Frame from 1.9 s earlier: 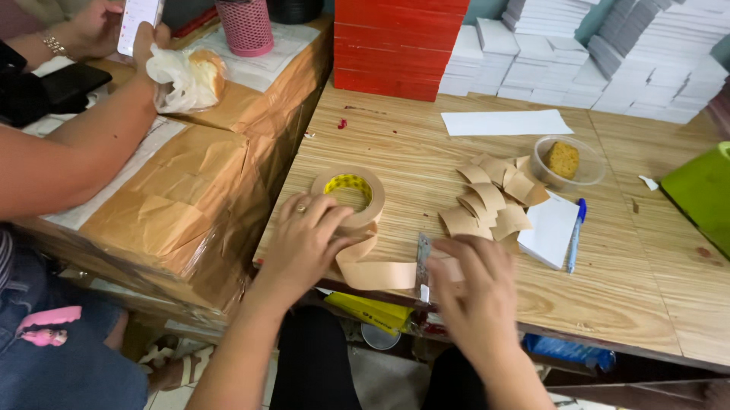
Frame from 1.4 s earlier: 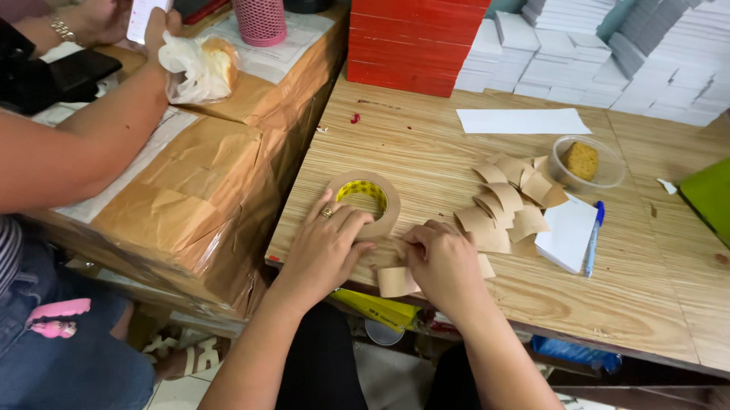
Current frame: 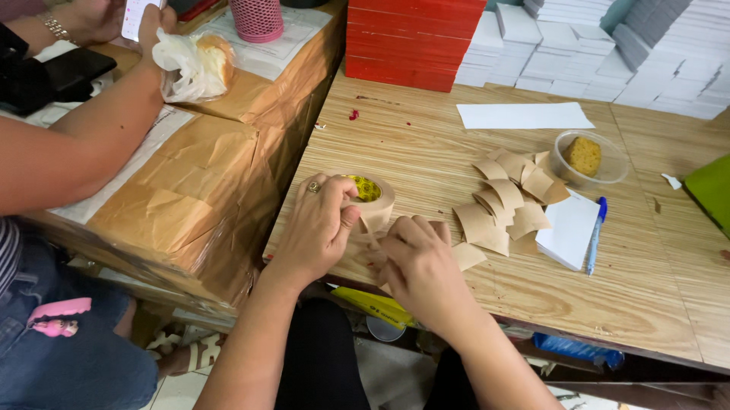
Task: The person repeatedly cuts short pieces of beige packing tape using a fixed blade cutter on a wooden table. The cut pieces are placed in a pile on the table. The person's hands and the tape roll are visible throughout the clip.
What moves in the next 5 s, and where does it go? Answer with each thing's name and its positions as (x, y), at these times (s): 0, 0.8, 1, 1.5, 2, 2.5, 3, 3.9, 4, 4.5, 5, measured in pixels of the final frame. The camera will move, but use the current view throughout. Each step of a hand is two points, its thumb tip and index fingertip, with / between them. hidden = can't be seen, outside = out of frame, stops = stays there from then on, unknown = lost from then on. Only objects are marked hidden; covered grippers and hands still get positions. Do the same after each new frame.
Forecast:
roll of beige packing tape: (360, 196) (366, 191) (343, 184) stops
short piece of beige tape: hidden hidden hidden hidden hidden hidden hidden hidden hidden (445, 308) (485, 219)
left hand: (362, 210)/(354, 198) (368, 207)/(357, 198) (356, 212)/(345, 201) (372, 289)/(424, 266) (397, 295)/(411, 280) (412, 294)/(421, 274) (402, 299)/(422, 274) (417, 287)/(425, 278) (405, 270)/(421, 274) (412, 275)/(424, 272) (415, 289)/(439, 288)
right hand: (389, 261)/(385, 262) (358, 270)/(363, 262) (446, 255)/(436, 235) (489, 307)/(461, 291) (501, 294)/(479, 291) (493, 284)/(491, 276) (490, 280)/(492, 273) (482, 281)/(486, 267) (468, 288)/(486, 270) (439, 315)/(440, 319) (451, 264)/(483, 234)

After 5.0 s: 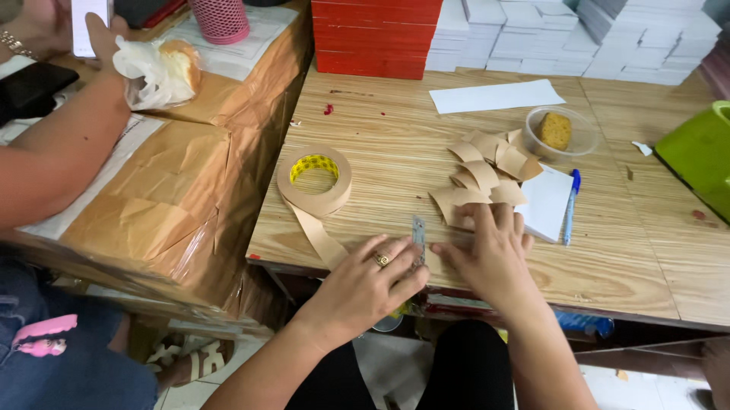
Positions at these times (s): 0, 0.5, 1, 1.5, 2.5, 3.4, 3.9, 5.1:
short piece of beige tape: hidden hidden hidden hidden (447, 264) (471, 189) stops
left hand: (397, 274)/(420, 270) (378, 258)/(388, 242) (389, 290)/(407, 256) (389, 276)/(412, 257) (384, 274)/(412, 254) (396, 284)/(428, 256) (391, 279)/(412, 256) (392, 275)/(414, 255)
right hand: (433, 248)/(463, 216) (468, 251)/(489, 218) (468, 253)/(492, 222) (469, 255)/(492, 223) (448, 268)/(458, 257) (452, 251)/(472, 211) (462, 248)/(488, 215) (453, 264)/(469, 241)

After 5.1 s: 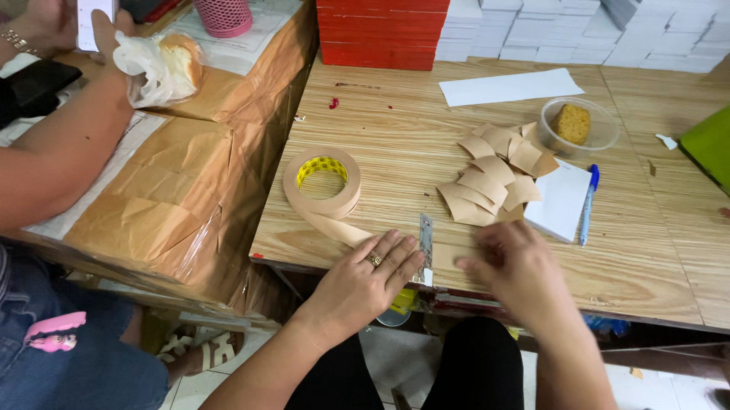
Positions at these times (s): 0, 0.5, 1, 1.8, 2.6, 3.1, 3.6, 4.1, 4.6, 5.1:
short piece of beige tape: (452, 254) (451, 255) (497, 170) (505, 144) stops
short piece of beige tape: hidden hidden hidden hidden (454, 259) (451, 258) (492, 170) (472, 147) stops
left hand: (399, 273)/(422, 253) (386, 268)/(423, 251) (396, 277)/(424, 249) (406, 285)/(422, 251) (398, 270)/(426, 246) (402, 273)/(427, 249) (415, 283)/(437, 239) (409, 296)/(410, 233) (403, 277)/(415, 248) (402, 270)/(420, 250)
right hand: (462, 262)/(479, 238) (456, 262)/(463, 246) (469, 203)/(494, 180) (468, 247)/(499, 232) (472, 247)/(501, 240) (459, 263)/(471, 255) (472, 224)/(484, 190) (476, 248)/(496, 223) (476, 252)/(499, 227) (476, 252)/(500, 228)

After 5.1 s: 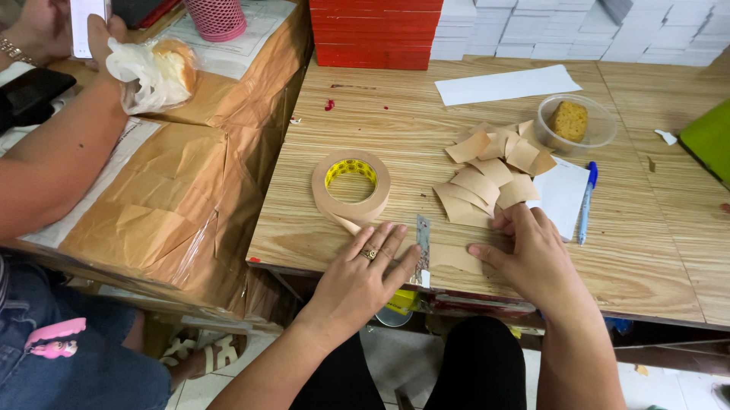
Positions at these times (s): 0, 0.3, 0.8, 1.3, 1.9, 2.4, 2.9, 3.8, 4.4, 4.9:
short piece of beige tape: (453, 256) (453, 257) (453, 257) (450, 256) (426, 257) (478, 198) (486, 200) (483, 194) stops
left hand: (399, 272)/(416, 251) (396, 271)/(416, 251) (398, 271)/(415, 251) (402, 273)/(416, 251) (399, 272)/(414, 253) (414, 296)/(430, 239) (364, 230)/(381, 223) (323, 203)/(303, 204) (394, 248)/(386, 239) (437, 288)/(411, 249)
right hand: (473, 252)/(497, 227) (473, 253)/(498, 229) (475, 251)/(497, 229) (473, 251)/(483, 233) (423, 264)/(420, 262) (453, 216)/(476, 186) (453, 255)/(474, 227) (454, 255)/(474, 227) (432, 254)/(453, 231) (469, 252)/(485, 231)

